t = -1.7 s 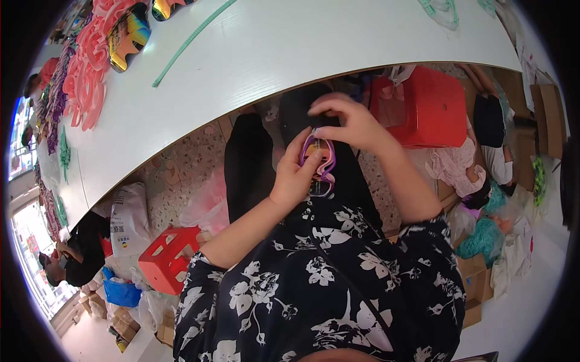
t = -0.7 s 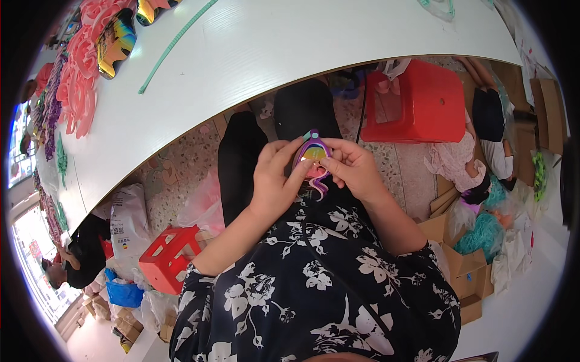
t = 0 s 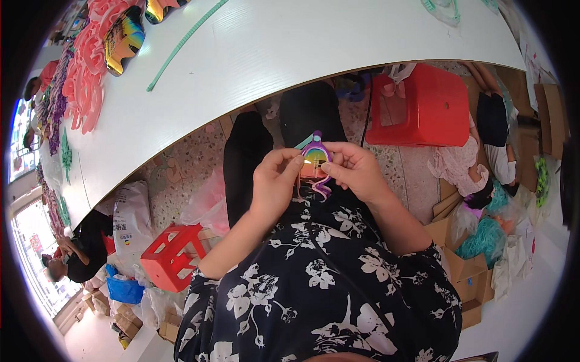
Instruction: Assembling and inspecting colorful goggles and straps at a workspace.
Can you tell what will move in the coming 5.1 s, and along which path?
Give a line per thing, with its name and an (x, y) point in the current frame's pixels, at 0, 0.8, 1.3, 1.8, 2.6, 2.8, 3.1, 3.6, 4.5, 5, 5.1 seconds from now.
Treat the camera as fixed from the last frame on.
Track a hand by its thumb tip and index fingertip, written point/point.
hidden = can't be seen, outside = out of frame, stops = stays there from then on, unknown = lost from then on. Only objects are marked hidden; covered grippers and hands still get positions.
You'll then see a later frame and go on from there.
purple goggles with rainbow lens: (314, 169) (323, 168) (319, 167) (321, 166) (299, 152) (291, 149) (303, 158) (320, 170) (322, 179) stops
left hand: (299, 159)/(299, 156) (311, 152)/(313, 154) (307, 179)/(300, 174) (312, 174)/(299, 174) (274, 154)/(263, 143) (255, 156)/(255, 150) (273, 149)/(279, 142) (301, 157)/(306, 144) (316, 170)/(313, 168) (315, 166)/(311, 166) (316, 164)/(311, 165)
right hand: (325, 166)/(320, 147) (332, 147)/(337, 149) (324, 177)/(332, 158) (322, 171)/(334, 156) (323, 161)/(310, 126) (306, 176)/(321, 134) (305, 188)/(324, 146) (330, 156)/(328, 146) (329, 179)/(319, 170) (325, 171)/(327, 165) (325, 171)/(328, 164)

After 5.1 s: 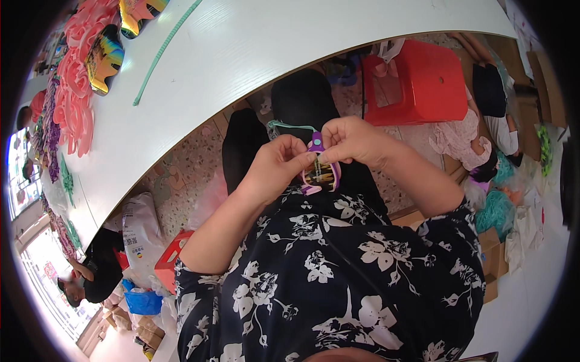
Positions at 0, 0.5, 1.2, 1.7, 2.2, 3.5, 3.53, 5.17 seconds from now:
purple goggles with rainbow lens: (321, 169) (314, 160) (306, 163) (289, 187) (282, 175) (294, 177) (295, 177) (303, 185)
left hand: (313, 154)/(308, 156) (299, 164)/(296, 163) (297, 168)/(288, 162) (286, 191)/(272, 156) (282, 179)/(267, 161) (296, 190)/(280, 167) (297, 189)/(281, 167) (299, 207)/(288, 173)
right hand: (322, 160)/(325, 153) (318, 172)/(322, 138) (307, 163)/(305, 139) (283, 180)/(275, 164) (301, 185)/(296, 174) (303, 187)/(300, 161) (303, 188)/(300, 161) (322, 200)/(309, 163)

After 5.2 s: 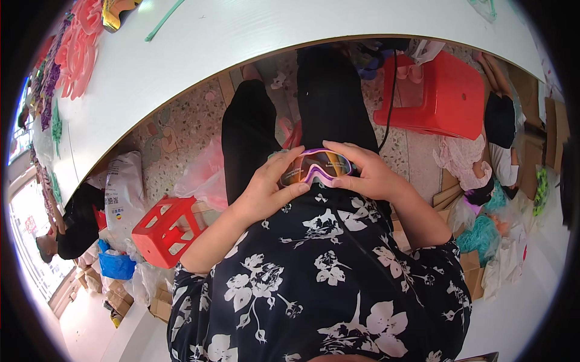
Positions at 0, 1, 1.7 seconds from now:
left hand: (308, 189)/(302, 149) (311, 165)/(307, 140) (294, 160)/(313, 122)
right hand: (333, 186)/(326, 144) (320, 166)/(330, 139) (301, 123)/(290, 102)

